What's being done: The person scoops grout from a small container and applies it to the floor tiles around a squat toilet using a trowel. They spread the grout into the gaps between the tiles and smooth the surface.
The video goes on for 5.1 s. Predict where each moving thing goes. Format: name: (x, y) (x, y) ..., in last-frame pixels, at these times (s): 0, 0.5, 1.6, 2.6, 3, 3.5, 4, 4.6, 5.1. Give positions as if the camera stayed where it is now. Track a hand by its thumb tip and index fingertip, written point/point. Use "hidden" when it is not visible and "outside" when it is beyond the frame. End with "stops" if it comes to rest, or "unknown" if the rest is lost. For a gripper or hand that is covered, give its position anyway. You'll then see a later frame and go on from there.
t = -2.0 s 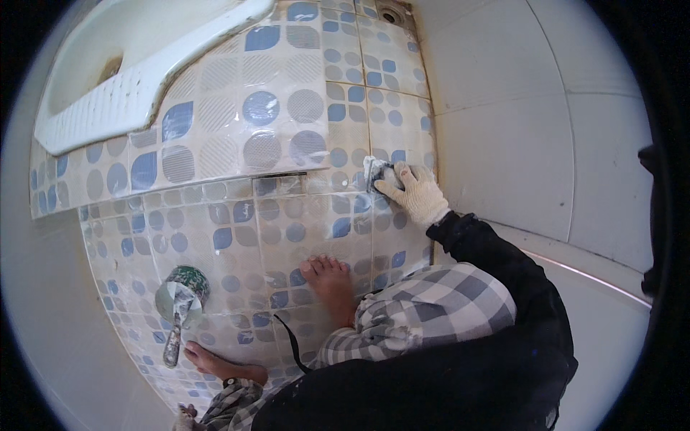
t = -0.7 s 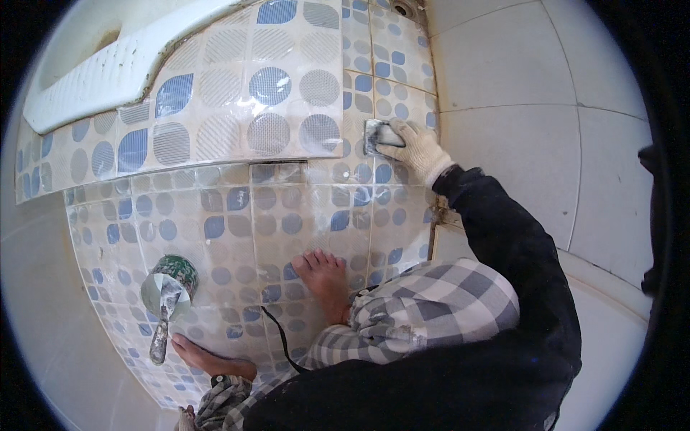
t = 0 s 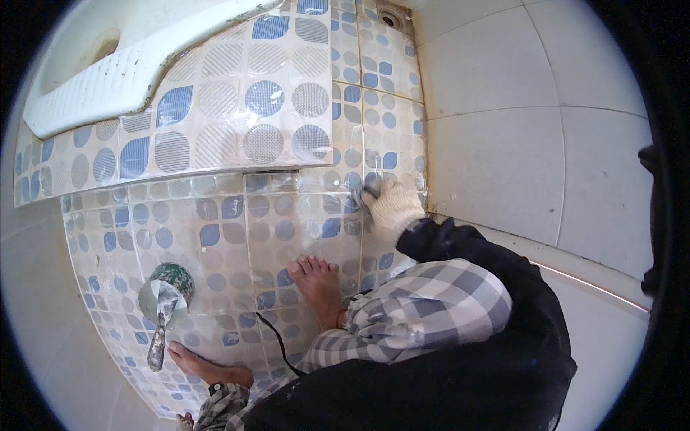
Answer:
wide flat grout scraper: (369, 187) (372, 128) (372, 105) (365, 89) (379, 89) (342, 160) (290, 266) (294, 262) (287, 276)
small green grout container: (166, 293) (166, 293) (166, 293) (166, 293) (166, 293) (166, 293) (159, 294) (210, 263) (222, 265)
narrow putty knife with handle: (161, 332) (161, 332) (161, 332) (161, 332) (161, 332) (161, 332) (145, 326) (198, 300) (219, 299)
left hand: (306, 267)/(305, 257) (312, 265)/(306, 261) (211, 413)/(187, 388) (202, 427)/(174, 399) (199, 430)/(171, 405) (158, 400)/(132, 372) (100, 277)/(130, 276) (171, 279)/(186, 284) (205, 305)/(217, 294)
right hand: (373, 203)/(371, 189) (396, 148)/(374, 136) (394, 128)/(371, 113) (383, 107)/(364, 94) (399, 112)/(391, 100) (360, 152)/(361, 149) (307, 282)/(282, 257) (304, 282)/(274, 244) (305, 287)/(274, 252)

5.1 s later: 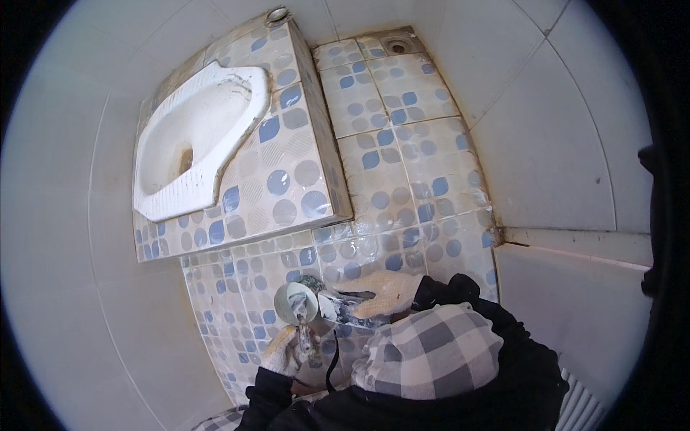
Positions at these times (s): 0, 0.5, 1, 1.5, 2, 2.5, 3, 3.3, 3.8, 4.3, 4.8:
wide flat grout scraper: (345, 306) (370, 302) (371, 298) (372, 302) (374, 302) (365, 295) (340, 290) (329, 292) (330, 291) (323, 291) (323, 298)
narrow putty knife with handle: (303, 328) (302, 320) (328, 316) (332, 306) (325, 311) (303, 321) (304, 319) (310, 318) (312, 315) (317, 313) (321, 312)
left hand: (286, 330)/(299, 323) (288, 326)/(299, 318) (302, 318)/(312, 310) (295, 310)/(309, 306) (303, 311)/(318, 309) (303, 335)/(309, 338) (308, 344)/(296, 347) (318, 344)/(306, 346) (322, 341)/(310, 344) (327, 339)/(314, 341) (326, 338)/(317, 341)
right hand: (357, 314)/(336, 288) (371, 298)/(370, 287) (374, 292)/(365, 285) (372, 297)/(367, 294) (377, 297)/(369, 292) (371, 295)/(359, 273) (337, 284)/(334, 278) (332, 293)/(330, 272) (334, 301)/(326, 266) (331, 306)/(319, 263) (331, 312)/(318, 269)

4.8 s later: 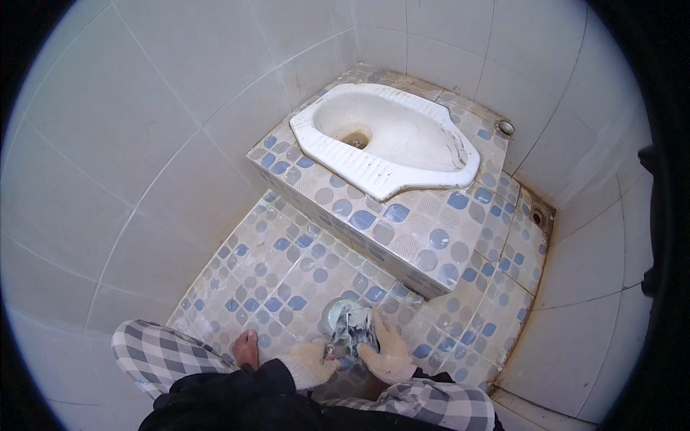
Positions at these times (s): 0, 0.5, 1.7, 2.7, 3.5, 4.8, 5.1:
wide flat grout scraper: (363, 332) (367, 325) (282, 156) (241, 196) (246, 167) (384, 307) (345, 287)
left hand: (336, 361)/(321, 356) (338, 356)/(330, 348) (305, 381)/(316, 376) (296, 377)/(308, 373) (308, 373)/(326, 366) (309, 326)/(315, 329) (311, 329)/(317, 330)
right hand: (360, 347)/(379, 309) (374, 334)/(380, 310) (276, 151)/(292, 153) (239, 187)/(260, 185) (233, 182)/(258, 160) (393, 312)/(395, 305) (356, 293)/(352, 288)

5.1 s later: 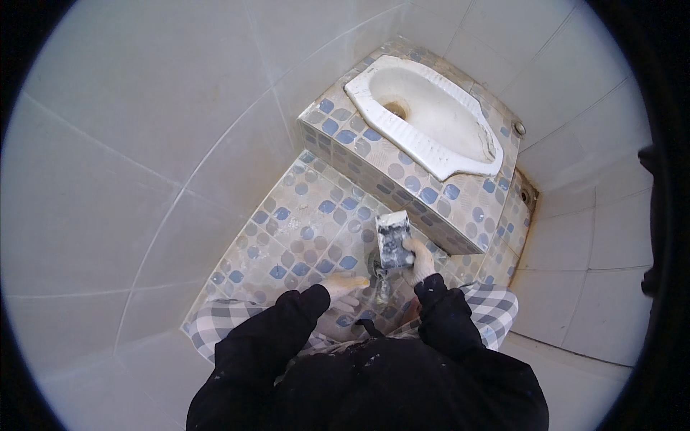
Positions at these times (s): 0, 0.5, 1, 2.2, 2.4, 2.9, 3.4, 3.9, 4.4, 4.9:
wide flat grout scraper: (394, 239) (447, 239) (419, 250) (394, 258) (406, 214) (332, 103) (305, 106) (335, 88) (294, 181) (396, 223)
narrow putty knife with handle: (383, 286) (390, 278) (371, 274) (371, 280) (368, 278) hidden hidden hidden hidden (379, 283)
left hand: (368, 278)/(362, 281) (401, 277)/(406, 292) (379, 287)/(375, 294) (383, 299)/(372, 299) (362, 304)/(347, 279) (361, 311)/(360, 298) (368, 302)/(366, 291) (368, 299)/(369, 296) (367, 303)/(364, 296) (387, 281)/(389, 286)
right hand: (405, 244)/(399, 240) (448, 250)/(460, 224) (423, 259)/(431, 233) (405, 263)/(397, 249) (424, 222)/(406, 205) (334, 95)/(338, 95) (298, 111)/(322, 100) (331, 78)/(343, 76) (307, 176)/(302, 179) (410, 229)/(402, 213)

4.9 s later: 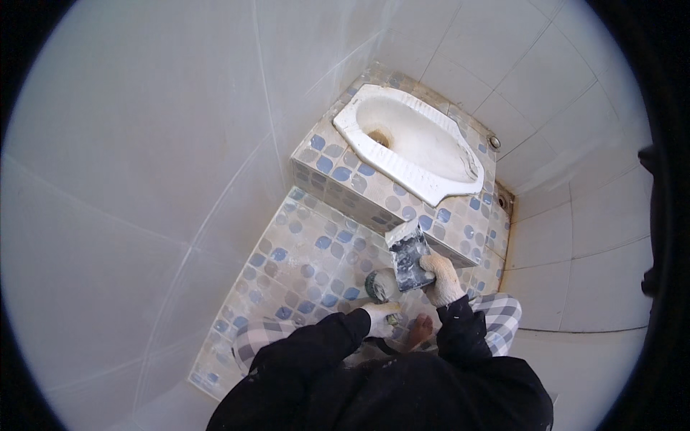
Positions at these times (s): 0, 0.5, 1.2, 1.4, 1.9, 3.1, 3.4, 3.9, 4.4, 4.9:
wide flat grout scraper: (409, 256) (423, 273) (404, 294) (402, 293) (412, 285) (310, 136) (335, 96) (286, 173) (330, 103) (266, 231)
narrow putty knife with handle: (389, 308) (373, 288) (379, 300) (381, 303) (378, 297) hidden hidden hidden hidden hidden
left hand: (398, 305)/(399, 309) (384, 304)/(367, 309) (385, 322)/(378, 330) (383, 327)/(374, 333) (387, 308)/(369, 315) (371, 310)/(359, 310) (362, 312)/(352, 311) (373, 319)/(363, 315) (363, 321)/(352, 320) (358, 346)/(350, 340)
right hand: (423, 260)/(411, 245) (434, 279)/(430, 261) (403, 304)/(416, 280) (400, 303)/(413, 279) (429, 289)/(411, 281) (314, 120)/(326, 110) (337, 80)/(344, 93) (294, 167)/(300, 155) (329, 88)/(334, 99) (286, 219)/(274, 224)

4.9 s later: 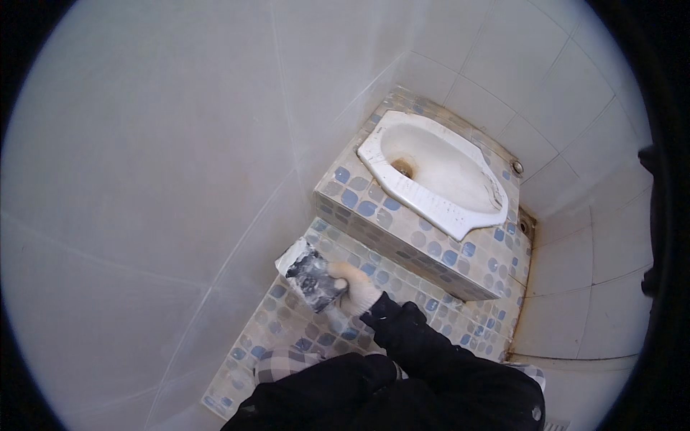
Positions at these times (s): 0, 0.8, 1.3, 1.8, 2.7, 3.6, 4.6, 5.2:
wide flat grout scraper: (309, 275) (494, 302) (495, 309) (491, 311) (436, 314) (482, 310) (373, 118) (370, 124)
narrow putty knife with handle: hidden (375, 311) (391, 325) (394, 325) (402, 325) hidden hidden hidden
left hand: (393, 381)/(385, 374) (386, 315)/(358, 309) (392, 329)/(374, 329) (396, 326)/(392, 322) (394, 341)/(394, 340) (417, 323)/(390, 313) (417, 314)/(420, 309) (411, 311)/(414, 299)
right hand: (331, 264)/(317, 267) (513, 309)/(498, 294) (514, 320)/(496, 296) (512, 319)/(492, 294) (435, 328)/(445, 306) (496, 317)/(480, 306) (364, 124)/(380, 118) (361, 131)/(375, 125)

